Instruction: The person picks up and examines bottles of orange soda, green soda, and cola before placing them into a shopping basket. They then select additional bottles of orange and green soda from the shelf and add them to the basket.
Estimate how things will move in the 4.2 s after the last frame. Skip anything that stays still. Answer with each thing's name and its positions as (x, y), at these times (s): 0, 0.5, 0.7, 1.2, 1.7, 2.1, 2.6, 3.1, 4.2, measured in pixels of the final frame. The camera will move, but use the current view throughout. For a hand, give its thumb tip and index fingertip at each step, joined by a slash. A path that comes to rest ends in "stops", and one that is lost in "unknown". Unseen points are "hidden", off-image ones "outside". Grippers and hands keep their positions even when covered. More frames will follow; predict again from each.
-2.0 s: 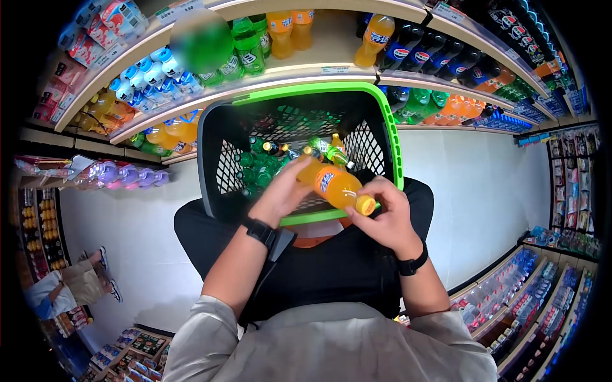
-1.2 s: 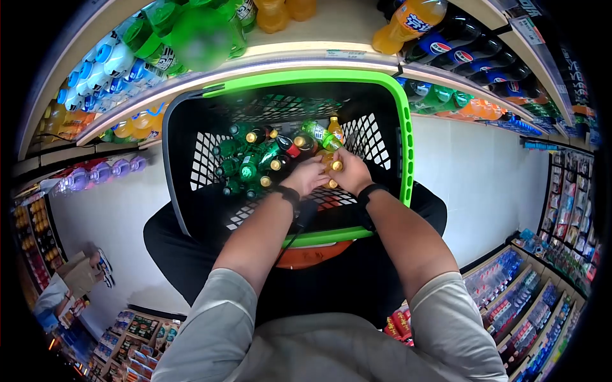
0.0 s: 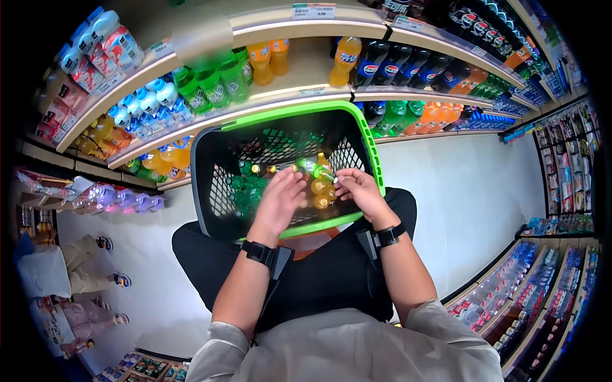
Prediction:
orange Fanta bottle with blue cap: (345, 60) (345, 60) (345, 65) (341, 67) (347, 61) (334, 131) (261, 258) (257, 246) (265, 251)
left hand: (289, 174)/(293, 167) (345, 73)/(330, 51) (355, 51)/(342, 36) (351, 51)/(341, 38) (366, 65)/(356, 50) (358, 137)/(347, 103) (251, 268)/(244, 235) (218, 244)/(254, 218) (233, 260)/(250, 214)
right hand: (340, 175)/(335, 172) (359, 57)/(367, 49) (355, 49)/(360, 53) (356, 49)/(359, 53) (358, 70)/(363, 54) (365, 168)/(385, 126) (300, 281)/(296, 255) (290, 287)/(282, 275) (281, 298)/(269, 278)

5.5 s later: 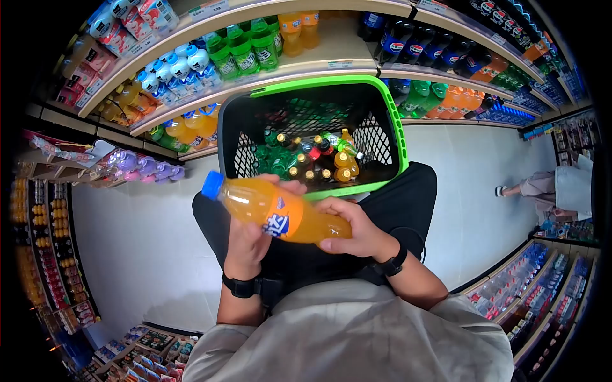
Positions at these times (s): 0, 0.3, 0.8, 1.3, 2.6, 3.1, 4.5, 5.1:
orange Fanta bottle with blue cap: (280, 213) (285, 223) (284, 202) (295, 210) (324, 133) (319, 154) stops
left hand: (252, 225)/(273, 177) (248, 240)/(277, 187) (265, 183)/(277, 170) (252, 196)/(298, 176) (341, 131)/(329, 120) (334, 147)/(323, 144) (210, 176)/(225, 166) (262, 174)/(269, 173)
right hand: (320, 244)/(313, 217) (336, 235)/(318, 233) (313, 243)/(307, 217) (331, 247)/(305, 236) (344, 134)/(341, 129) (365, 125)/(364, 121) (389, 160)/(376, 157) (338, 190)/(339, 184)

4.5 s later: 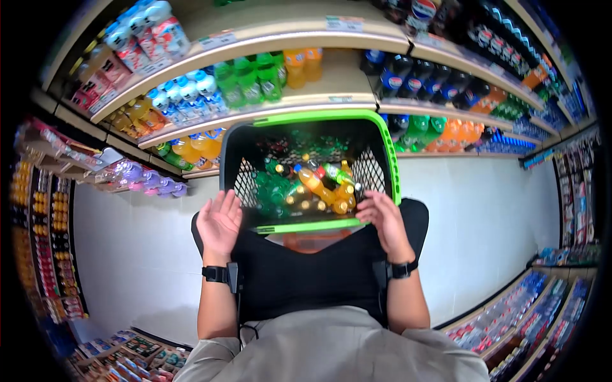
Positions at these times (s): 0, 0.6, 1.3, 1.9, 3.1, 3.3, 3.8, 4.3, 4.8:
green soda bottle with white cap: (269, 79) (269, 79) (269, 79) (269, 81) (289, 216) (264, 219) (251, 218) (254, 220) (282, 236)
left hand: (209, 199)/(223, 191) (258, 201)/(265, 201) (263, 200)/(273, 200) (270, 199)/(278, 197) (269, 199)/(285, 201) (260, 194)/(269, 194) (253, 204)/(264, 201) (251, 200)/(265, 197) (265, 201)/(272, 205)
right hand: (377, 196)/(365, 193) (330, 222)/(331, 216) (319, 187)/(322, 188) (253, 63)/(271, 50) (246, 211)/(254, 203) (226, 226)/(228, 216) (208, 227)/(210, 220) (214, 235)/(216, 228) (265, 259)/(260, 244)

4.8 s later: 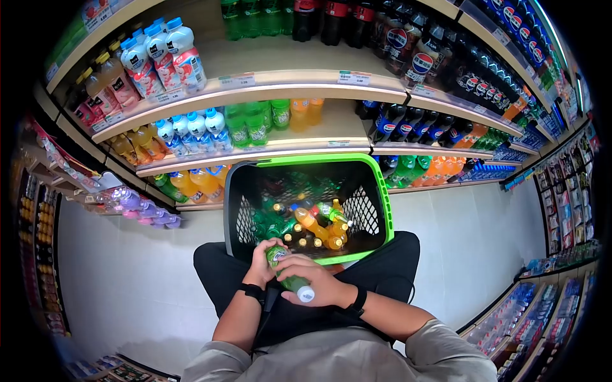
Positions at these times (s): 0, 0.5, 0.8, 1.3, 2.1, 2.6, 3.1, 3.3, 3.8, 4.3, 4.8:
green soda bottle with white cap: (289, 272) (303, 264) (296, 258) (292, 252) (285, 273) (285, 271) (282, 264) (285, 261) (297, 254) (330, 238) (286, 231)
left hand: (272, 240)/(279, 244) (288, 238)/(293, 241) (284, 236)/(295, 236) (282, 235)/(291, 234) (281, 251)/(295, 251) (279, 243)/(295, 244) (282, 239)/(296, 240) (282, 239)/(297, 239) (287, 239)/(301, 239) (308, 224)/(312, 226) (287, 214)/(298, 219)
right hand: (286, 294)/(282, 281) (300, 269)/(303, 259) (286, 261)/(288, 252) (278, 253)/(279, 245) (276, 279)/(282, 268) (274, 275)/(283, 263) (273, 266)/(276, 259) (274, 263)/(279, 256) (293, 256)/(300, 244) (339, 238)/(343, 228) (288, 233)/(285, 224)

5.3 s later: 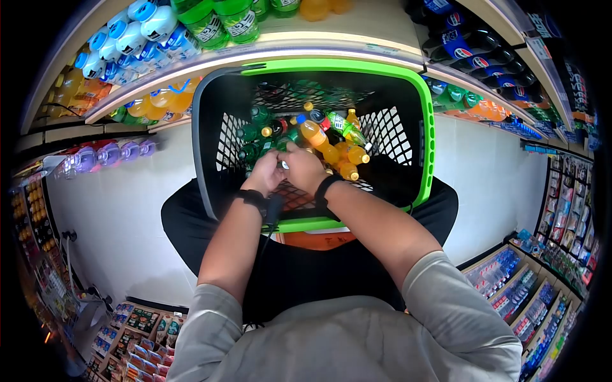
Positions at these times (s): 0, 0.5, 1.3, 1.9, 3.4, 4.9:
green soda bottle with white cap: (238, 19) (238, 19) (238, 19) (238, 19) (313, 287) (253, 185)
green soda bottle with white cap: (204, 24) (204, 24) (204, 24) (204, 24) (204, 24) (248, 27)
left hand: (277, 147)/(286, 148) (271, 147)/(277, 149) (262, 203)/(283, 187) (229, 43)/(231, 30) (281, 245)/(301, 249) (214, 182)/(224, 178)
right hand: (286, 168)/(280, 162) (279, 171)/(273, 154) (379, 224)/(370, 217) (285, 38)/(301, 6) (312, 372)/(320, 377) (251, 7)/(280, 4)

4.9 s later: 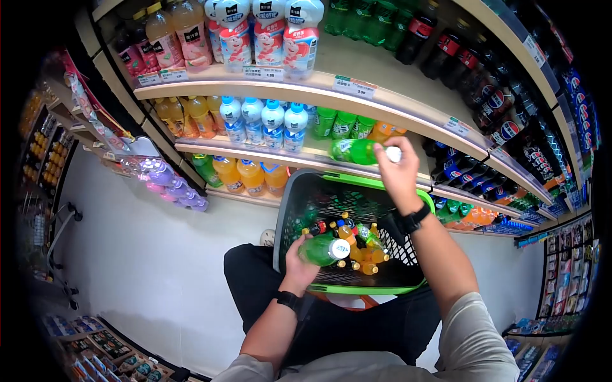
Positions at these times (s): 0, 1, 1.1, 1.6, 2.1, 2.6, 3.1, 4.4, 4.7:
green soda bottle with white cap: (318, 250) (350, 307) (355, 307) (353, 304) (355, 299) (353, 279) (352, 278) (354, 261) (357, 231)
green soda bottle with white cap: (360, 152) (436, 306) (425, 306) (395, 292) (394, 284) (393, 294) (391, 291) (418, 262) (414, 241)
left hand: (302, 236)/(310, 235) (354, 287)/(362, 293) (354, 288)/(363, 293) (353, 284)/(358, 286) (348, 281)/(354, 284) (346, 276)/(356, 277) (345, 276)/(356, 274) (379, 285)/(374, 260) (377, 246)/(373, 225)
right hand: (377, 148)/(387, 150) (459, 309)/(469, 310) (449, 311)/(461, 310) (394, 303)/(405, 288) (396, 288)/(404, 275) (413, 288)/(409, 282) (415, 282)/(407, 278) (424, 263)/(426, 251) (414, 230)/(417, 225)

